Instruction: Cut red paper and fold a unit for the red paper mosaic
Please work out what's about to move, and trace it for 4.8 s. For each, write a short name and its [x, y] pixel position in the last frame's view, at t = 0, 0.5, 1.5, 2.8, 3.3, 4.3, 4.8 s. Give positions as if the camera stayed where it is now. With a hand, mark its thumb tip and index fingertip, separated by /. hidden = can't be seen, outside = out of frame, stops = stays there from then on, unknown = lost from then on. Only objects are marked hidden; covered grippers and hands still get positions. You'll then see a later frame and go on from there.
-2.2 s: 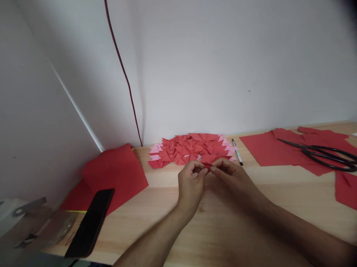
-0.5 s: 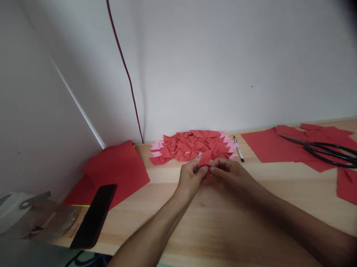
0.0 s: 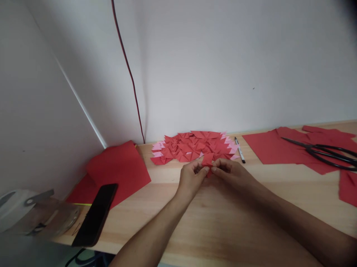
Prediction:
right hand: [211, 168]/[215, 173] [211, 168]/[216, 174] [211, 170]/[212, 173] [215, 166]/[211, 162] [216, 167]/[216, 170] [213, 167]/[218, 167] [213, 168]/[217, 177]

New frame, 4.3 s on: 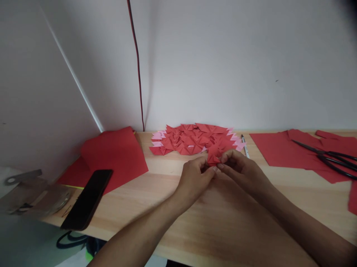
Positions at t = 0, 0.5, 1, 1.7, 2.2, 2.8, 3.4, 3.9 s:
left hand: [215, 169]/[216, 172] [216, 168]/[214, 172] [211, 165]/[211, 172] [213, 167]/[209, 172] [212, 165]/[211, 169] [211, 167]/[209, 173] stops
right hand: [218, 164]/[222, 163] [218, 165]/[220, 174] [217, 165]/[221, 173] [216, 167]/[223, 176] [214, 167]/[220, 176] [214, 169]/[222, 176] [215, 172]/[224, 177] [215, 169]/[224, 177]

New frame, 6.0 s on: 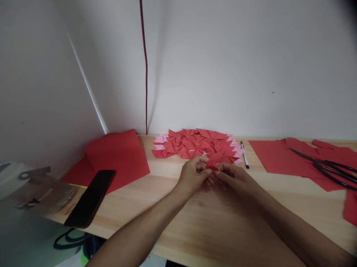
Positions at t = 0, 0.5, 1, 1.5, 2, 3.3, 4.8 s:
left hand: [213, 171]/[210, 164] [212, 172]/[211, 165] [213, 173]/[212, 169] [212, 173]/[214, 173] [210, 174]/[215, 175] [215, 177]/[217, 176] [212, 176]/[214, 177]

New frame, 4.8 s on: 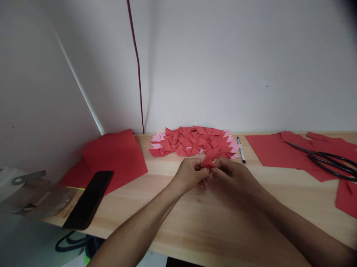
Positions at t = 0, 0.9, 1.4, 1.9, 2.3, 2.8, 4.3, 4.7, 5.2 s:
small folded red paper piece: [209, 161] [209, 165] [210, 165] [211, 165] [213, 165] [212, 166] [222, 161] stops
left hand: [209, 172]/[211, 173] [213, 176]/[213, 179] [208, 177]/[210, 180] [210, 175]/[210, 179] [208, 174]/[211, 178] [212, 173]/[209, 179] [201, 166]/[203, 161] [205, 164]/[202, 161] [203, 158]/[204, 154]
right hand: [214, 170]/[218, 175] [213, 173]/[216, 179] [212, 175]/[219, 179] [212, 174]/[219, 178] [214, 173]/[221, 177] [213, 174]/[219, 177] [219, 159]/[225, 167] stops

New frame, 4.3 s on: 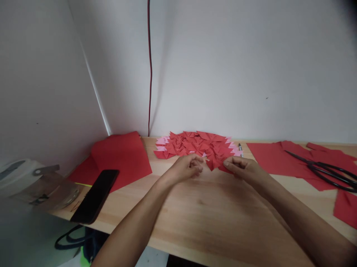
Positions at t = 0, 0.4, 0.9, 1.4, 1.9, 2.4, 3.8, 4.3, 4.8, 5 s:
small folded red paper piece: [224, 165] [223, 165] [222, 167] [221, 169] [217, 166] [216, 167] [215, 164] [217, 164] stops
left hand: [204, 169]/[205, 164] [208, 168]/[205, 164] [206, 161]/[208, 157] [211, 165]/[217, 163] [208, 165]/[213, 165] [210, 165]/[212, 166] [211, 165]/[216, 165] [217, 166]/[216, 164] [214, 167]/[216, 167] [215, 168]/[218, 168]
right hand: [221, 163]/[227, 171] [221, 159]/[225, 170] [222, 160]/[225, 170] [221, 162]/[226, 174] [220, 163]/[218, 169] [218, 166]/[216, 163] [221, 165]/[219, 167] [223, 165]/[221, 167] [225, 166]/[225, 163] [229, 167]/[226, 167]

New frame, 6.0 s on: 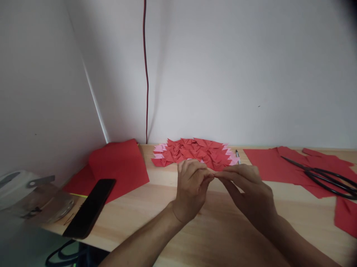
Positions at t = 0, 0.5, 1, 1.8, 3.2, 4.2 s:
small folded red paper piece: [214, 174] [214, 174] [214, 176] [216, 175] [214, 173] [207, 174]
left hand: [212, 176]/[213, 177] [210, 174]/[213, 175] [210, 173]/[215, 173] [209, 173]/[213, 173] [214, 172]/[217, 178] [207, 168]/[214, 177]
right hand: [223, 177]/[219, 176] [221, 176]/[218, 177] [221, 175]/[218, 176] [221, 175]/[217, 173] [223, 177]/[217, 178] [218, 180]/[212, 179]

